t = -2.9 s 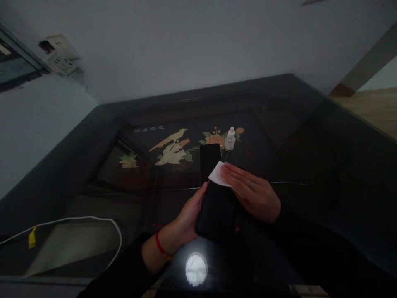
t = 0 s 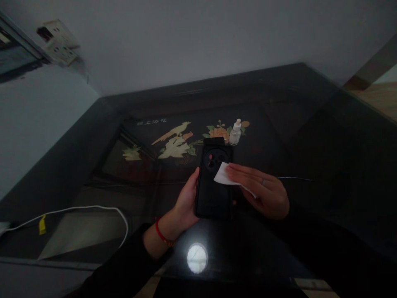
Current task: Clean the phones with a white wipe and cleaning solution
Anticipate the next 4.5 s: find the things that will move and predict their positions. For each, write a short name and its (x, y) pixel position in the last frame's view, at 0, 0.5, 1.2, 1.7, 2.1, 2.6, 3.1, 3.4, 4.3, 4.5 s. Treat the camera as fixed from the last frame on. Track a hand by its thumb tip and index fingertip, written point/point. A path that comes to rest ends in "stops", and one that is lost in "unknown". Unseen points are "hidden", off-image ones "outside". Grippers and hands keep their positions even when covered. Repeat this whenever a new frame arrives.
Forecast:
black phone case: (215, 182) (213, 182) (209, 178) (209, 179) (221, 207) (218, 207) (216, 200) (213, 194) stops
white wipe: (225, 175) (222, 179) (221, 206) (223, 196) (232, 161) (227, 164) (231, 162) (229, 169) (234, 167) (229, 180)
left hand: (201, 170)/(223, 169) (199, 170)/(223, 169) (196, 168)/(222, 169) (197, 168)/(217, 170) (210, 178)/(237, 195) (208, 177)/(237, 194) (204, 174)/(233, 185) (202, 171)/(228, 183) (204, 174)/(224, 179) (203, 172)/(218, 172)
right hand: (239, 191)/(223, 184) (237, 196)/(223, 190) (236, 215)/(223, 208) (236, 207)/(225, 201) (247, 174)/(233, 164) (241, 176)/(229, 168) (243, 173)/(229, 165) (244, 178)/(229, 171) (247, 177)/(234, 170) (246, 184)/(231, 178)

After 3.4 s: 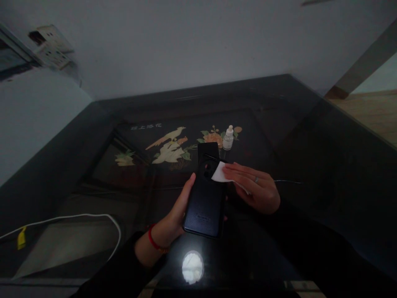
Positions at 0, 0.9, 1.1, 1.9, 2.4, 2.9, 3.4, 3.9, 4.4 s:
black phone case: (207, 197) (207, 198) (205, 195) (202, 191) (200, 185) (205, 192) (197, 183) (193, 180) (221, 203)
white wipe: (221, 172) (226, 170) (222, 183) (217, 182) (213, 198) (217, 188) (211, 208) (215, 200) (221, 167)
left hand: (196, 175)/(221, 186) (198, 178)/(218, 182) (197, 176)/(212, 176) (192, 173)/(214, 178) (190, 170)/(209, 170) (196, 172)/(207, 168) (184, 168)/(207, 170) (178, 165)/(204, 162) (210, 185)/(215, 174)
right hand: (235, 181)/(222, 174) (238, 179)/(226, 173) (238, 186)/(224, 181) (233, 192)/(219, 187) (233, 206)/(216, 203) (233, 195)/(219, 189) (230, 214)/(215, 207) (232, 215)/(215, 212) (236, 180)/(220, 171)

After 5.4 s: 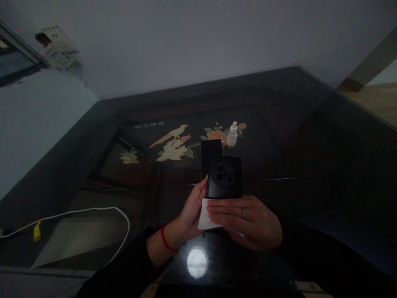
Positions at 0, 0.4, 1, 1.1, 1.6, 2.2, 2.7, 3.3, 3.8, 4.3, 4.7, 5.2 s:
black phone case: (224, 195) (223, 194) (216, 186) (216, 187) (210, 183) (190, 170) (191, 170) (211, 205) (209, 205) (209, 205) (205, 213) (200, 214)
white wipe: (209, 214) (203, 222) (212, 193) (214, 187) (206, 215) (212, 196) (215, 189) (229, 169) (225, 221) (221, 239) (234, 177) (236, 192)
left hand: (210, 179)/(224, 186) (208, 177)/(224, 178) (201, 172)/(223, 175) (201, 172)/(219, 170) (195, 167)/(213, 164) (186, 175)/(175, 153) (189, 182)/(176, 156) (206, 177)/(226, 186) (203, 176)/(220, 173) (208, 177)/(226, 176) (205, 177)/(228, 200) (205, 177)/(226, 198)
right hand: (227, 220)/(212, 213) (222, 231)/(207, 224) (226, 210)/(215, 205) (227, 207)/(215, 201) (222, 221)/(211, 215) (227, 205)/(213, 203) (228, 202)/(215, 199) (247, 175)/(232, 172) (246, 222)/(229, 219) (241, 249)/(224, 241) (250, 195)/(235, 188) (251, 200)/(241, 196)

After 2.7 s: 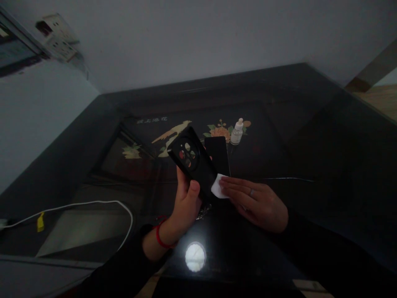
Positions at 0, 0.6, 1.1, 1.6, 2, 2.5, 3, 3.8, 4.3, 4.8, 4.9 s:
black phone case: (195, 166) (216, 202) (213, 202) (214, 203) (209, 211) (204, 211) (206, 208) (208, 174) (212, 196) (216, 216) (219, 215)
white wipe: (220, 186) (235, 167) (230, 219) (225, 237) (240, 175) (241, 191) (243, 194) (225, 194) (229, 247) (232, 177) (231, 182)
left hand: (195, 178)/(180, 152) (211, 174)/(231, 184) (208, 173)/(224, 171) (214, 174)/(230, 174) (209, 175)/(232, 198) (209, 175)/(230, 196) (208, 172)/(229, 195) (229, 198)/(198, 149) (207, 204)/(206, 176) (227, 221)/(212, 210) (225, 218)/(211, 215)
right hand: (233, 200)/(219, 196) (254, 173)/(237, 170) (251, 221)/(234, 217) (246, 248)/(228, 239) (256, 193)/(241, 187) (257, 199)/(246, 195) (261, 207)/(246, 201) (240, 190)/(218, 193) (250, 249)/(222, 248) (246, 185)/(232, 180) (247, 192)/(232, 188)

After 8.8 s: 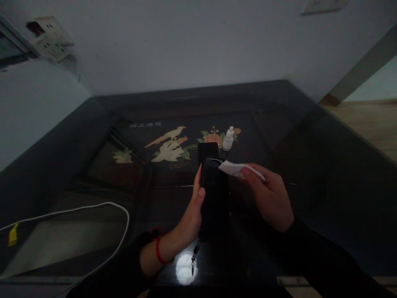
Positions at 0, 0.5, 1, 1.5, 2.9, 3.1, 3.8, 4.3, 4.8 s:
black phone case: (217, 206) (218, 205) (218, 207) (216, 200) (215, 203) (216, 202) (216, 202) (216, 202) (214, 198)
white wipe: (232, 169) (210, 189) (216, 177) (228, 173) (211, 182) (220, 185) (215, 178) (216, 176) (216, 187)
right hand: (239, 171)/(228, 170) (223, 195)/(209, 191) (228, 189)/(216, 183) (236, 174)/(225, 173) (223, 191)/(210, 187) (233, 190)/(218, 187) (228, 186)/(217, 182) (230, 185)/(217, 181) (228, 188)/(217, 187)

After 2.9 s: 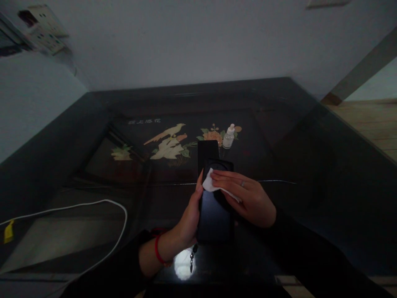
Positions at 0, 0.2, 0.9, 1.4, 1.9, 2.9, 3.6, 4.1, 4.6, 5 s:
white wipe: (212, 180) (220, 183) (216, 176) (216, 174) (216, 185) (230, 170) (214, 187) (212, 180) (216, 174) (211, 186)
left hand: (204, 182)/(206, 170) (204, 182)/(206, 169) (203, 182)/(205, 170) (206, 182)/(206, 171) (201, 179)/(202, 165) (200, 179)/(204, 170) (198, 176)/(204, 166) (205, 181)/(217, 175) (203, 180)/(210, 170) (201, 178)/(210, 171)
right hand: (224, 190)/(210, 186) (234, 188)/(219, 185) (229, 185)/(218, 181) (230, 184)/(218, 180) (229, 187)/(218, 185) (242, 178)/(230, 172) (227, 191)/(216, 189) (223, 189)/(207, 184) (228, 186)/(214, 180) (226, 192)/(214, 187)

